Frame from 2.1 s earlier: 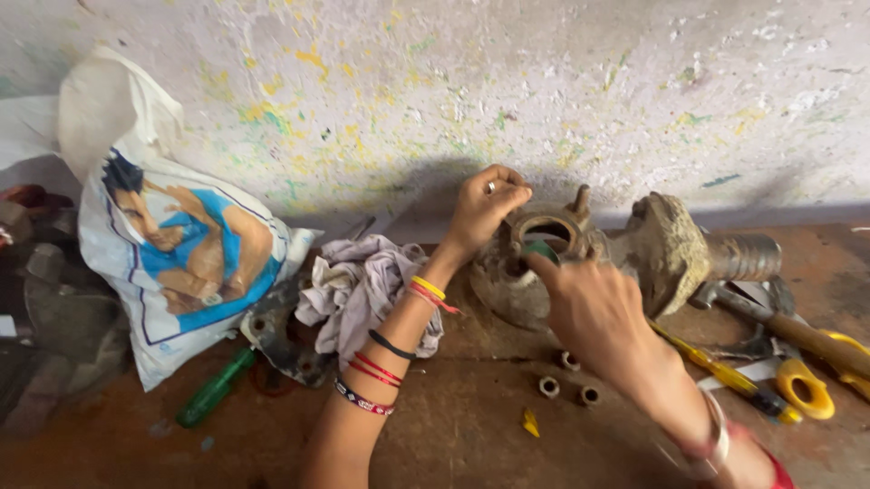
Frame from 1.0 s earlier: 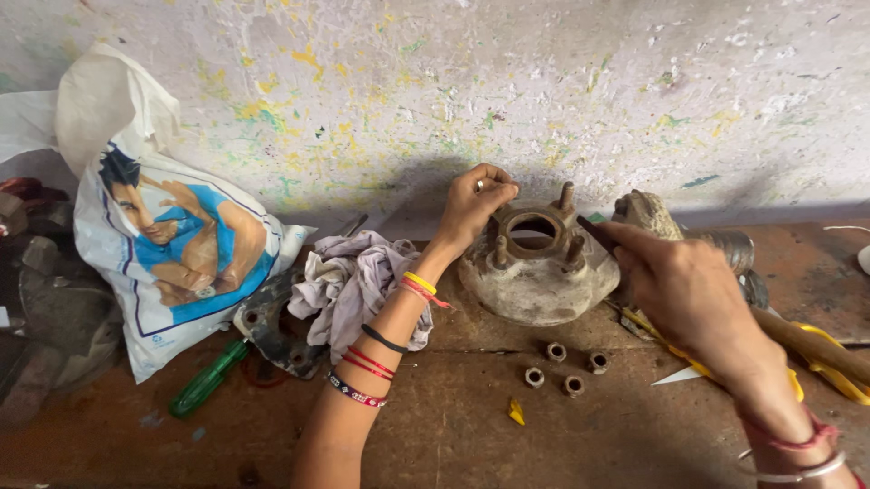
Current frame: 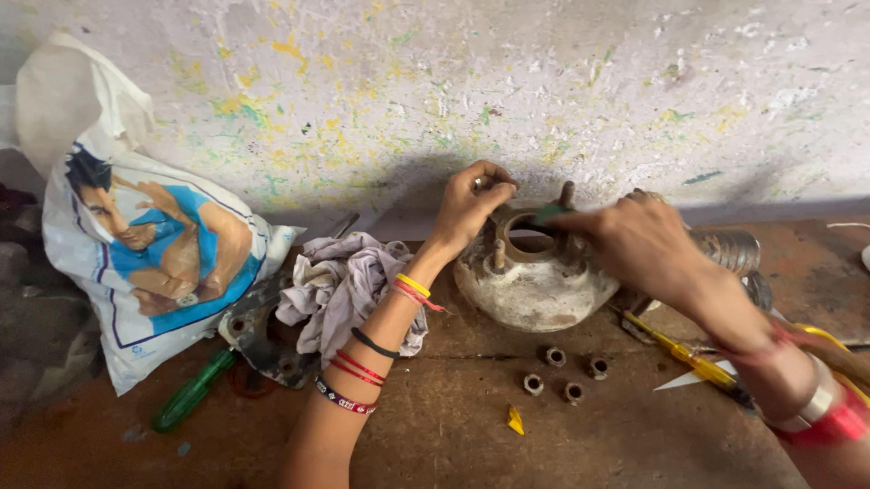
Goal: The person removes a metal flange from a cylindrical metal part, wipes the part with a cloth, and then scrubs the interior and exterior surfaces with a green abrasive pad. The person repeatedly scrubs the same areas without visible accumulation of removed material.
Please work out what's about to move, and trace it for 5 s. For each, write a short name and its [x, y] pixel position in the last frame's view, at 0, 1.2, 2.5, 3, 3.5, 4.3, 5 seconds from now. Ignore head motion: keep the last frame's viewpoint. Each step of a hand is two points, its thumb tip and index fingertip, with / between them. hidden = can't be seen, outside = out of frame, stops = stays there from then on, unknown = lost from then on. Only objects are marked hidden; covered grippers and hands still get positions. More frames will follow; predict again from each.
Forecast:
green abrasive pad: [549, 215] [557, 215] [546, 208] [536, 197] [538, 196] [539, 198] [563, 232]
right hand: [597, 226]/[553, 218] [606, 221]/[568, 206] [575, 212]/[551, 200] [564, 208]/[547, 199] [566, 209]/[543, 194] [570, 205]/[548, 196] [587, 238]/[562, 226]

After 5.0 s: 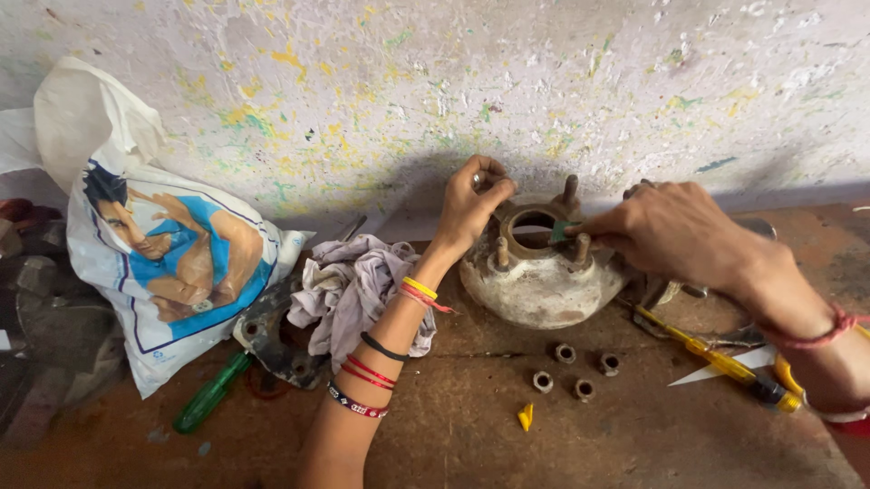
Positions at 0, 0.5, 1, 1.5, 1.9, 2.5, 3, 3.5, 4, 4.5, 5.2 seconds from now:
green abrasive pad: [561, 231] [555, 226] [586, 197] [547, 256] [542, 251] [537, 238] [547, 254] [540, 241] [541, 230] [540, 230] [535, 236]
right hand: [585, 236]/[560, 225] [585, 234]/[560, 219] [625, 219]/[602, 202] [596, 273]/[553, 248] [582, 270]/[554, 239] [570, 270]/[556, 251] [579, 276]/[563, 254] [576, 277]/[567, 270] [571, 265]/[565, 256] [570, 265]/[557, 246] [569, 269]/[555, 258]

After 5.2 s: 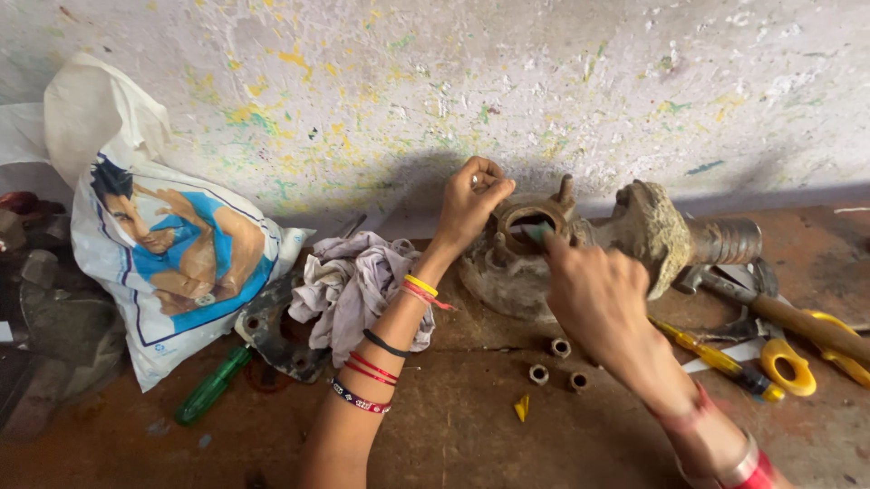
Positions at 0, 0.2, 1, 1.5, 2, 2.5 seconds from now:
green abrasive pad: [538, 232] [539, 241] [569, 225] [548, 245] [549, 256] [545, 259]
right hand: [572, 265]/[558, 254] [579, 270]/[555, 243] [589, 222]/[573, 218] [575, 217]/[564, 221] [576, 215]/[566, 222] [566, 221]/[559, 227]

